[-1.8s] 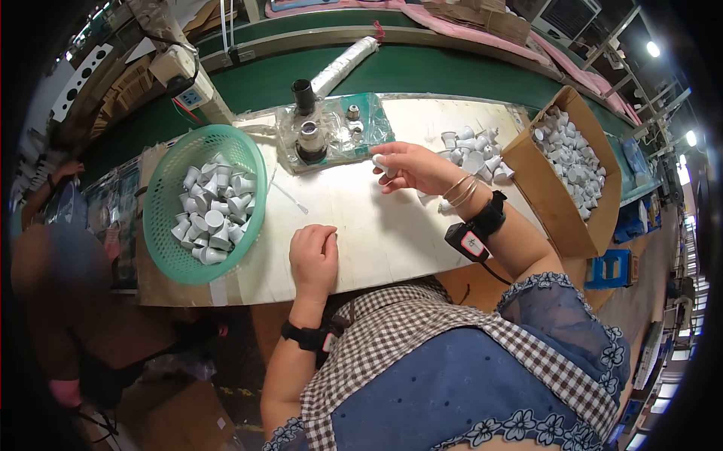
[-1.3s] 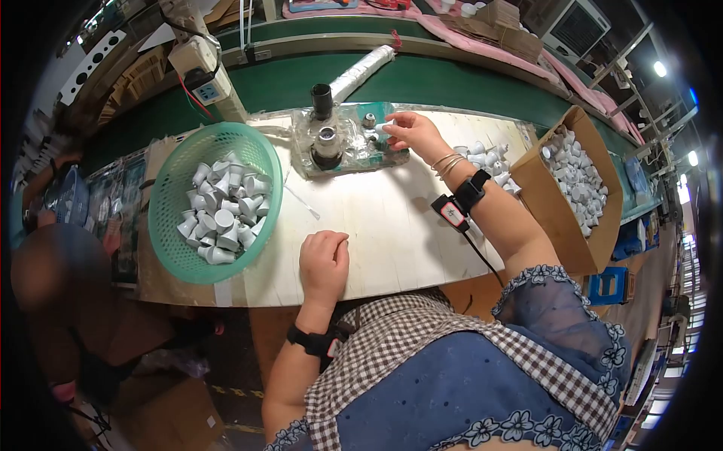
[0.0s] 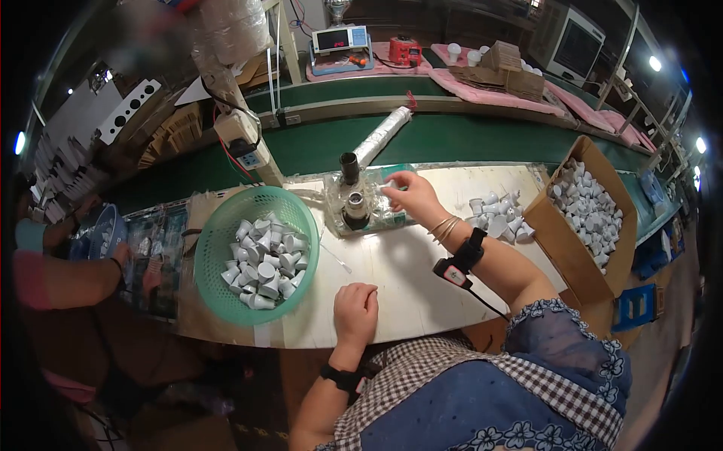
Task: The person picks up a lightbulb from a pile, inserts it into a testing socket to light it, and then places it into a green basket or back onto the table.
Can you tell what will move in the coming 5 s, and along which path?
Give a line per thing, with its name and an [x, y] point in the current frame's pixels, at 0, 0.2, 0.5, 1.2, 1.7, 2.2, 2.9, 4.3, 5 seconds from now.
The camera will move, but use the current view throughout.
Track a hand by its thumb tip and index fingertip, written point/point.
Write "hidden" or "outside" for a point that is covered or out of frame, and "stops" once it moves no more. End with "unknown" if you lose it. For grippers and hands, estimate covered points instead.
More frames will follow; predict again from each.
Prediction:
small white lightbulb: [391, 187] [289, 216] hidden hidden hidden hidden hidden hidden hidden
small white lightbulb: [454, 251] [454, 251] [454, 251] [418, 194] [403, 191] [411, 183] [399, 184] hidden hidden
small white lightbulb: hidden hidden hidden hidden hidden hidden hidden [470, 216] [383, 284]
left hand: [372, 292]/[373, 289] [371, 294]/[373, 291] [371, 293]/[374, 289] [369, 292]/[371, 289] [371, 294]/[373, 290] [372, 295]/[373, 291] [373, 295]/[373, 292] [370, 293]/[372, 289] [382, 294]/[374, 275]
right hand: [381, 190]/[383, 184] [317, 209]/[309, 180] [436, 221]/[434, 211] [416, 199]/[412, 185] [398, 187]/[406, 191] [396, 185]/[401, 193] [387, 178]/[389, 190] [471, 216]/[468, 212] [384, 285]/[382, 279]

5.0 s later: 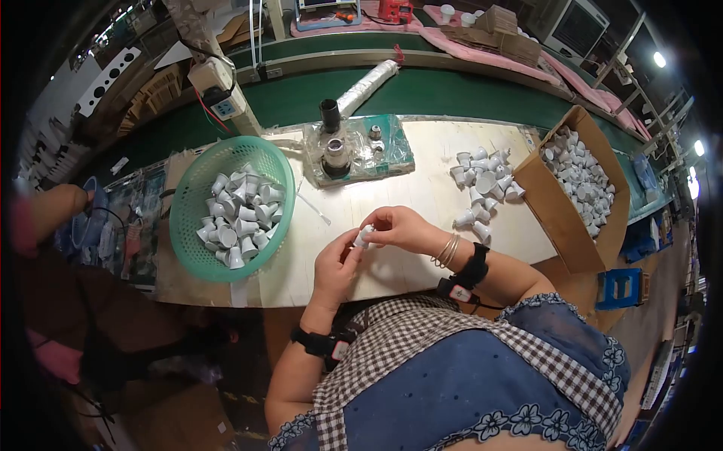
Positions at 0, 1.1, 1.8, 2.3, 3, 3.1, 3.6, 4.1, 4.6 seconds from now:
small white lightbulb: [364, 237] [389, 138] [389, 136] [387, 136] hidden hidden hidden hidden hidden
small white lightbulb: [464, 219] [464, 219] [464, 219] [464, 219] [464, 219] [464, 219] [462, 218] [384, 143] [389, 136]
left hand: [362, 248]/[355, 227] [341, 247]/[342, 242] stops
right hand: [365, 237]/[362, 231] [386, 144]/[389, 134] [380, 139]/[385, 138] [382, 138]/[386, 134] [394, 162]/[389, 157] [448, 175]/[445, 169] [468, 219]/[462, 208] [382, 150]/[388, 138] [385, 141]/[394, 132]

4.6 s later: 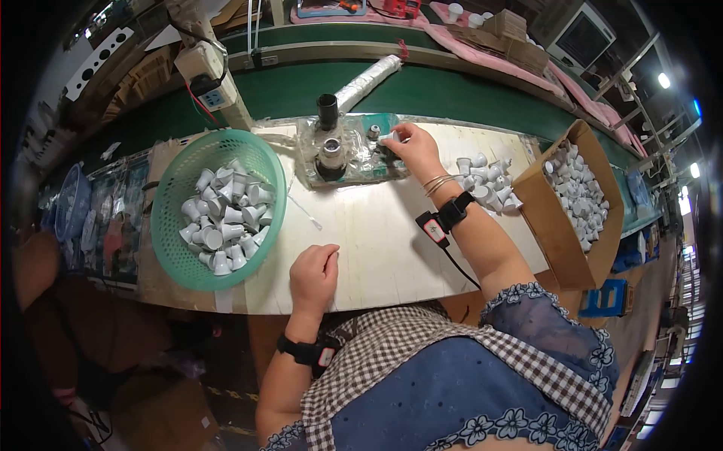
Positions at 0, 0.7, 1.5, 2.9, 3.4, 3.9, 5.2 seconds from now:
small white lightbulb: [489, 217] [489, 217] hidden [389, 139] [396, 136] [398, 136] hidden
small white lightbulb: hidden hidden hidden [465, 165] [465, 165] [465, 165] [449, 165]
right hand: [384, 143]/[394, 133] [379, 136]/[388, 131] [338, 162]/[331, 153] [384, 144]/[390, 136] [381, 141]/[388, 135] [382, 139]/[388, 134] [445, 171]/[449, 165]

